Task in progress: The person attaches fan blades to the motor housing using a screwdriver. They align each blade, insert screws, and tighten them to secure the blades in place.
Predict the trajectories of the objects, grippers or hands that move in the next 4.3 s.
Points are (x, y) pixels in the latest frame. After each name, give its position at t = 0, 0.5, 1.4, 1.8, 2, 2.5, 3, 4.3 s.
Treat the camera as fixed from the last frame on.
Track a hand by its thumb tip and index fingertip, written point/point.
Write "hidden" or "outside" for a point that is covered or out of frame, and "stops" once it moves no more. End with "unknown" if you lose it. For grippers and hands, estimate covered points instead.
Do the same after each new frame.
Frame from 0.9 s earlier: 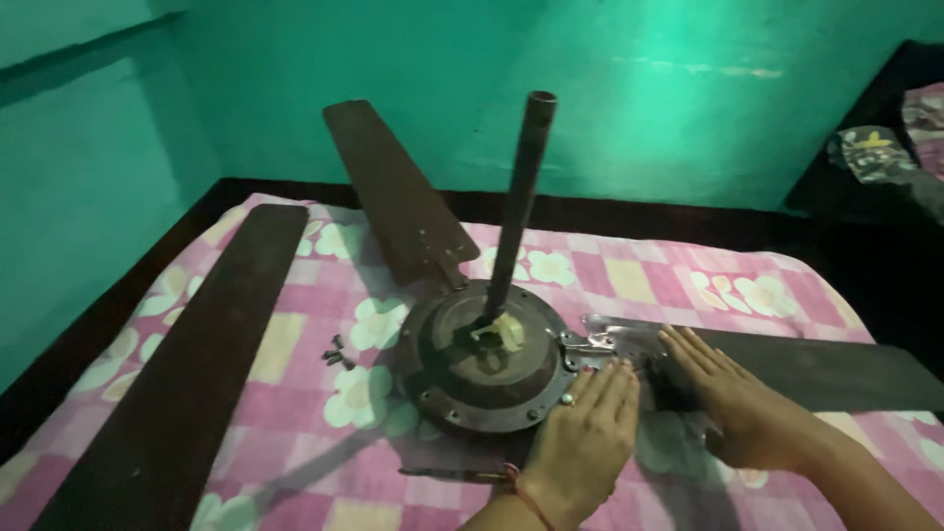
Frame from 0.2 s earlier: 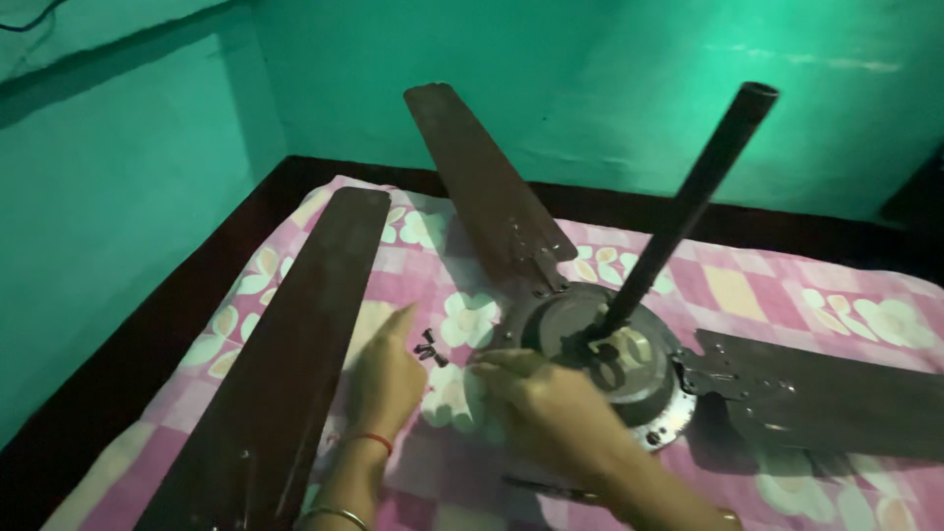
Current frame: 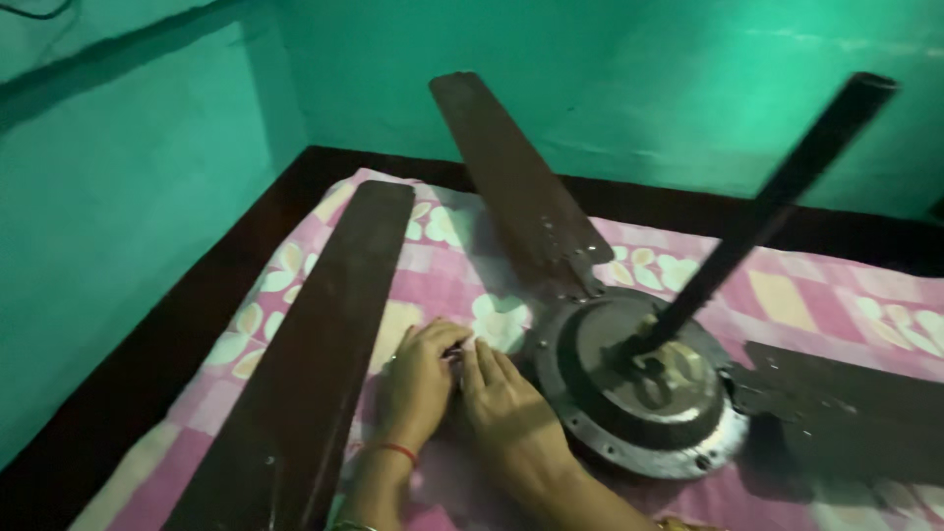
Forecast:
yellow-handled screwdriver: outside outside outside outside outside outside outside (864, 299)
small dark screw: hidden (463, 371) (803, 395) (750, 371) (742, 369) hidden hidden hidden
left hand: (451, 356)/(466, 330) (440, 357)/(460, 344) outside outside/(714, 529) outside/(703, 530) outside outside/(708, 520) (896, 334)/(901, 216)
right hand: (480, 407)/(472, 352) (474, 417)/(464, 378) (809, 406)/(816, 377) (765, 383)/(758, 358) (757, 379)/(751, 361) (756, 381)/(742, 364) (757, 371)/(741, 356) (739, 384)/(741, 374)

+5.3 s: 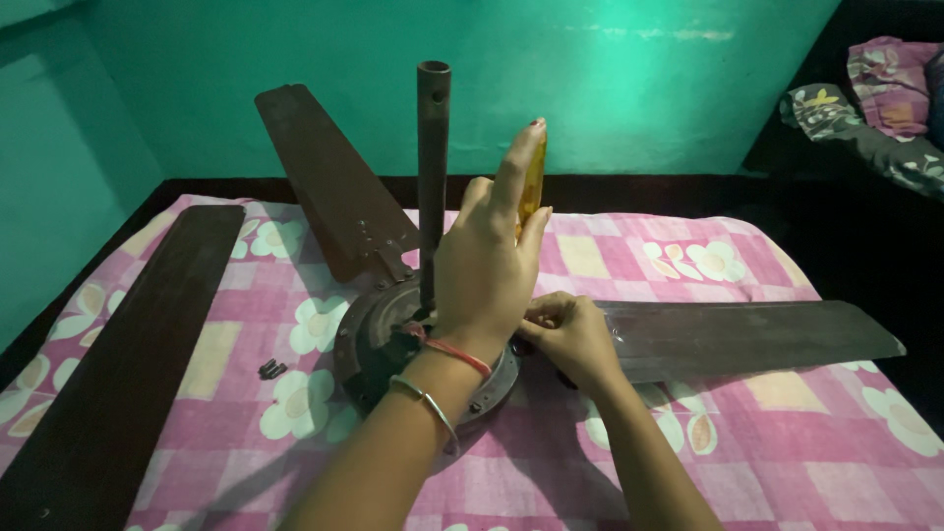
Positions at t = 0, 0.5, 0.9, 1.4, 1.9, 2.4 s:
yellow-handled screwdriver: (529, 204) (517, 200) (527, 205) (549, 188) stops
left hand: (549, 212)/(532, 123) (530, 206)/(512, 119) (538, 213)/(524, 119) (572, 197)/(561, 114) (565, 202)/(563, 112) (556, 203)/(556, 114)

